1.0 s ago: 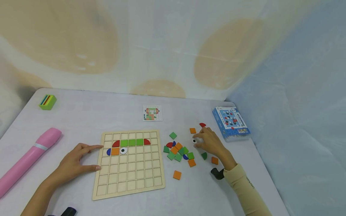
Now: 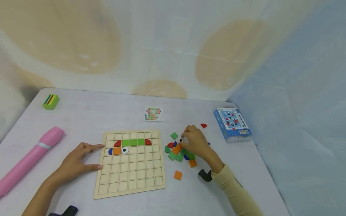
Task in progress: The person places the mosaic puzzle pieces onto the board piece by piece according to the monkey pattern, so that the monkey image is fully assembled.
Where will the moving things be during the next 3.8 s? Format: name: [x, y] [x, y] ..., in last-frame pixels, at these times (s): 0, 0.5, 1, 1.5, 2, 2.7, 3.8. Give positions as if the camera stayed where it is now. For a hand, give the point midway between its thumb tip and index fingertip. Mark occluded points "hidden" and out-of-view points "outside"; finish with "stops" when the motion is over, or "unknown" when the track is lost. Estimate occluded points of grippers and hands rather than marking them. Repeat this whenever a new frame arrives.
white round eye piece: [181, 140] [150, 147] [141, 149] stops
right hand: [181, 141] [150, 147] [141, 150] [141, 150] [145, 148] [194, 132] [190, 136]

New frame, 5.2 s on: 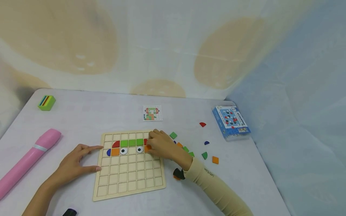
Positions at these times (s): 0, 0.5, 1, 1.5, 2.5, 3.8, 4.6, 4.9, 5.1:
blue semicircle tile: [207, 143] [207, 143] [207, 143] [206, 143] [159, 146] [154, 148] stops
right hand: [148, 149] [167, 143] [208, 141] [207, 145] [162, 149] [162, 143] [173, 144] stops

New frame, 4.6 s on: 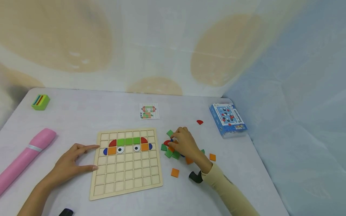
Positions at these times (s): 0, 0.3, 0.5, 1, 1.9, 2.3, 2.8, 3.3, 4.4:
red quarter-circle tile: [167, 143] [167, 143] [168, 141] [168, 141] [143, 147] [119, 156] [111, 159] stops
right hand: [170, 142] [170, 142] [169, 139] [169, 144] [143, 149] [121, 158] [114, 163] [113, 160] [115, 160]

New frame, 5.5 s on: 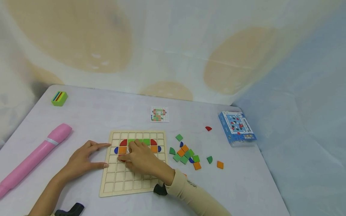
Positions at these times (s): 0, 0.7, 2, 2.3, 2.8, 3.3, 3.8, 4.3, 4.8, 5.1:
light green square tile: [191, 153] [191, 153] [191, 153] [191, 153] [193, 150] [159, 150] [133, 157] stops
right hand: [123, 161] [148, 150] [192, 152] [192, 155] [193, 152] [160, 152] [136, 159] [132, 160] [143, 156] [169, 154]

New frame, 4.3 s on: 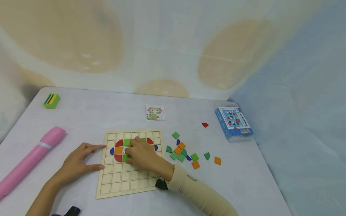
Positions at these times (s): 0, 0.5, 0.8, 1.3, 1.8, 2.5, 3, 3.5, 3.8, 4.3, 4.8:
green square tile: [174, 155] [174, 155] [174, 155] [174, 155] [173, 157] [156, 154] [143, 156] stops
right hand: [128, 160] [139, 156] [166, 153] [175, 159] [175, 158] [157, 155] [145, 157] [143, 158] [149, 154] [184, 154] [202, 139]

